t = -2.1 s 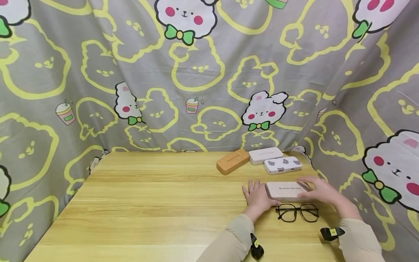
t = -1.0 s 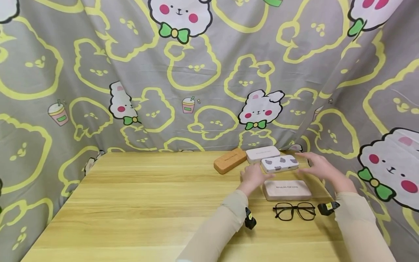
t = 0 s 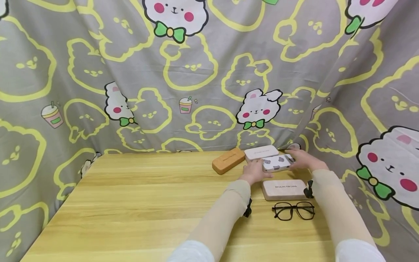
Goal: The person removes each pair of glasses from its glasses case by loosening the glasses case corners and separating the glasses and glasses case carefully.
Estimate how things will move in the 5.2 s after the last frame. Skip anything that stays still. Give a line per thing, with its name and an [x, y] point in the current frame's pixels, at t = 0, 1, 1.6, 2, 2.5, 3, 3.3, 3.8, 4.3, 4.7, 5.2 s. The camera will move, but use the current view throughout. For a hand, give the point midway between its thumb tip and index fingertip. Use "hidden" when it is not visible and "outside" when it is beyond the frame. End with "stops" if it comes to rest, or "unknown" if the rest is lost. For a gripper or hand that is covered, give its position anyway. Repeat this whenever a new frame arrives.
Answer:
white glasses case with bear pattern: [278, 163] [276, 163] [276, 164] [277, 162] [276, 161] [275, 160] [274, 160] [272, 158] [268, 157] [263, 161] [254, 167]
left hand: [270, 169] [271, 168] [270, 168] [270, 165] [269, 164] [268, 162] [267, 162] [264, 161] [258, 160] [252, 162] [242, 169]
right hand: [289, 161] [287, 162] [287, 163] [288, 162] [288, 161] [288, 160] [288, 159] [286, 158] [282, 159] [276, 161] [267, 168]

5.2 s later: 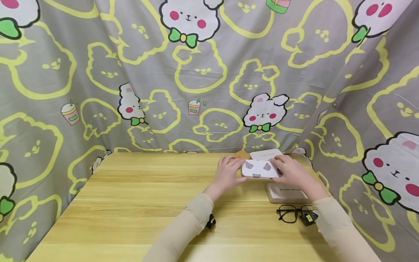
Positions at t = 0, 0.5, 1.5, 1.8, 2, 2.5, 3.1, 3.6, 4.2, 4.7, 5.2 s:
white glasses case with bear pattern: [260, 169] [252, 174] [242, 184] [242, 188] [243, 190] [246, 191] stops
left hand: [248, 170] [239, 175] [231, 185] [229, 189] [230, 191] [233, 193] [234, 191] [233, 186] [234, 190] stops
right hand: [272, 170] [264, 175] [254, 186] [252, 189] [252, 191] [255, 193] [255, 192] [251, 188] [248, 190] stops

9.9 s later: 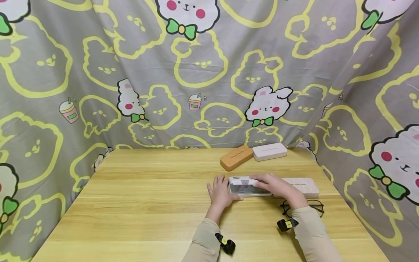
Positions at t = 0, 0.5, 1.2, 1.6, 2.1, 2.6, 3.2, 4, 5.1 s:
right hand: [253, 182] [252, 180] [252, 177] [253, 176] [257, 172] [259, 176] [253, 182] [253, 185] [253, 187]

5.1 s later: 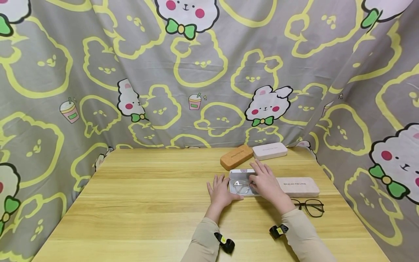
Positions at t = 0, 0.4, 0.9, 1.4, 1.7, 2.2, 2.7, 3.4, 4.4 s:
thin light metal-framed glasses: [250, 187] [250, 187] [251, 185] [253, 183] [255, 182] [257, 184] [260, 189] [259, 198] [259, 205]
right hand: [252, 187] [253, 186] [254, 184] [256, 181] [257, 181] [261, 183] [264, 188] [262, 198] [262, 203]

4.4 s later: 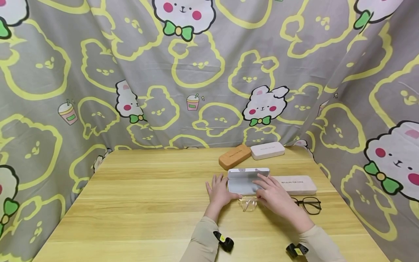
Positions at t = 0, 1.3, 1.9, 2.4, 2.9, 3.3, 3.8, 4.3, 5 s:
right hand: [260, 202] [260, 202] [259, 201] [261, 197] [262, 193] [262, 188] [257, 181] [254, 177] [255, 174]

